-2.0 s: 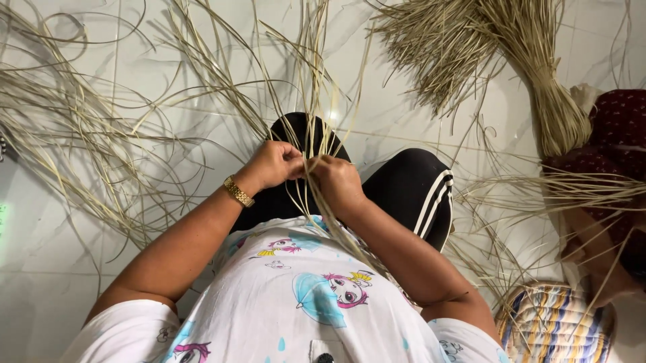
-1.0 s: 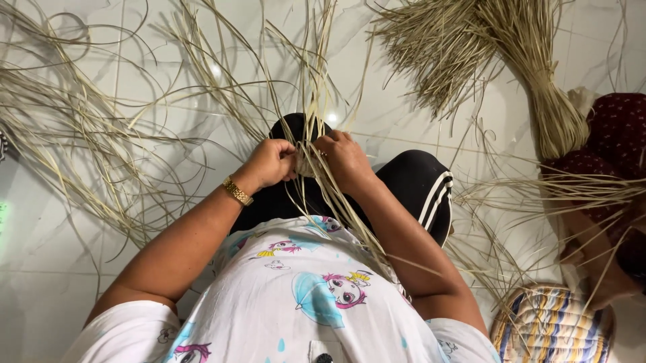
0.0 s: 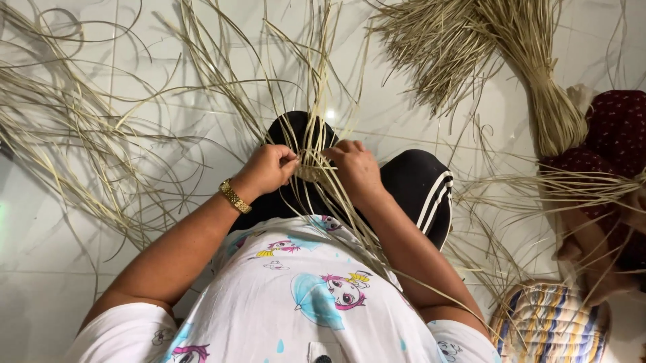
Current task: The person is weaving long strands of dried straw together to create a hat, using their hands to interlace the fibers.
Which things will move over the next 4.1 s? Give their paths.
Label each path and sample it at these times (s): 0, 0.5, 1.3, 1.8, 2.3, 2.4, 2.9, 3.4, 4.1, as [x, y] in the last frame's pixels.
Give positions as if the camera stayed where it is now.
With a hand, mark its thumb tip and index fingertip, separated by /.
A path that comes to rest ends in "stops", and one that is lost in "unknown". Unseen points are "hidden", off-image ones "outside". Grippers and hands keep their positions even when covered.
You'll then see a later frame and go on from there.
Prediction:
left hand: [297, 162]/[297, 162] [302, 161]/[298, 165] [302, 158]/[303, 158] [306, 167]/[302, 167] [303, 164]/[298, 164] [303, 159]/[302, 159] [312, 160]/[307, 165] [300, 170]/[307, 160] [310, 153]/[300, 155]
right hand: [329, 166]/[326, 153] [307, 173]/[301, 169] [307, 169]/[306, 168] [308, 173]/[306, 169] [313, 170]/[306, 165] [315, 166]/[312, 162] [307, 171]/[304, 165] [313, 156]/[309, 150] [317, 158]/[321, 156]

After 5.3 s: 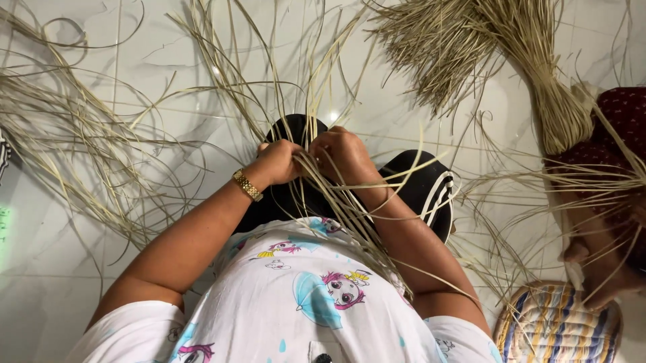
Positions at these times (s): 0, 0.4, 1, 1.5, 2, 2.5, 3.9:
partly woven straw piece with long loose ends: [306, 159] [309, 158] [310, 154] [311, 155] [313, 149] [299, 147] [308, 150]
left hand: [301, 157]/[294, 147] [307, 156]/[308, 152] [310, 137]/[301, 142] [307, 141]/[304, 144] [317, 132]/[316, 144] [303, 120]/[297, 121] [289, 151]/[292, 150]
right hand: [316, 155]/[311, 149] [319, 172]/[324, 173] [323, 163]/[323, 168] [291, 188]/[318, 153] [299, 176]/[304, 168] [367, 235]/[370, 253] [370, 136]/[341, 144]

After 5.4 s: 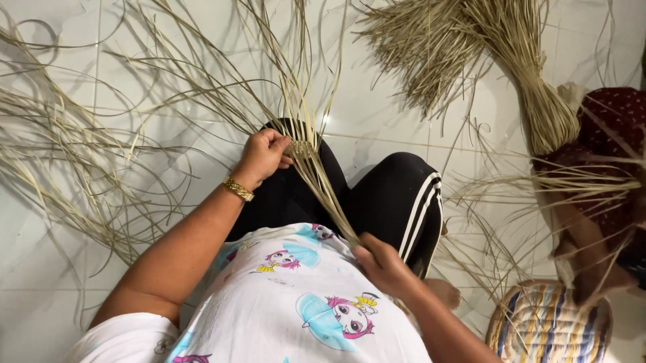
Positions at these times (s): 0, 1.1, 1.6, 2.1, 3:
partly woven straw piece with long loose ends: [301, 148] [319, 163] stops
single dried straw strand: hidden [412, 147] [396, 124] [231, 80] [372, 110]
left hand: [286, 138]/[287, 144] [324, 121]/[325, 118] [378, 145]/[344, 151] [213, 95]/[191, 108] [223, 87]/[228, 89]
right hand: [350, 251]/[360, 255] [487, 169]/[481, 174] [435, 115]/[422, 114] [577, 154]/[587, 163] [526, 138]/[554, 143]

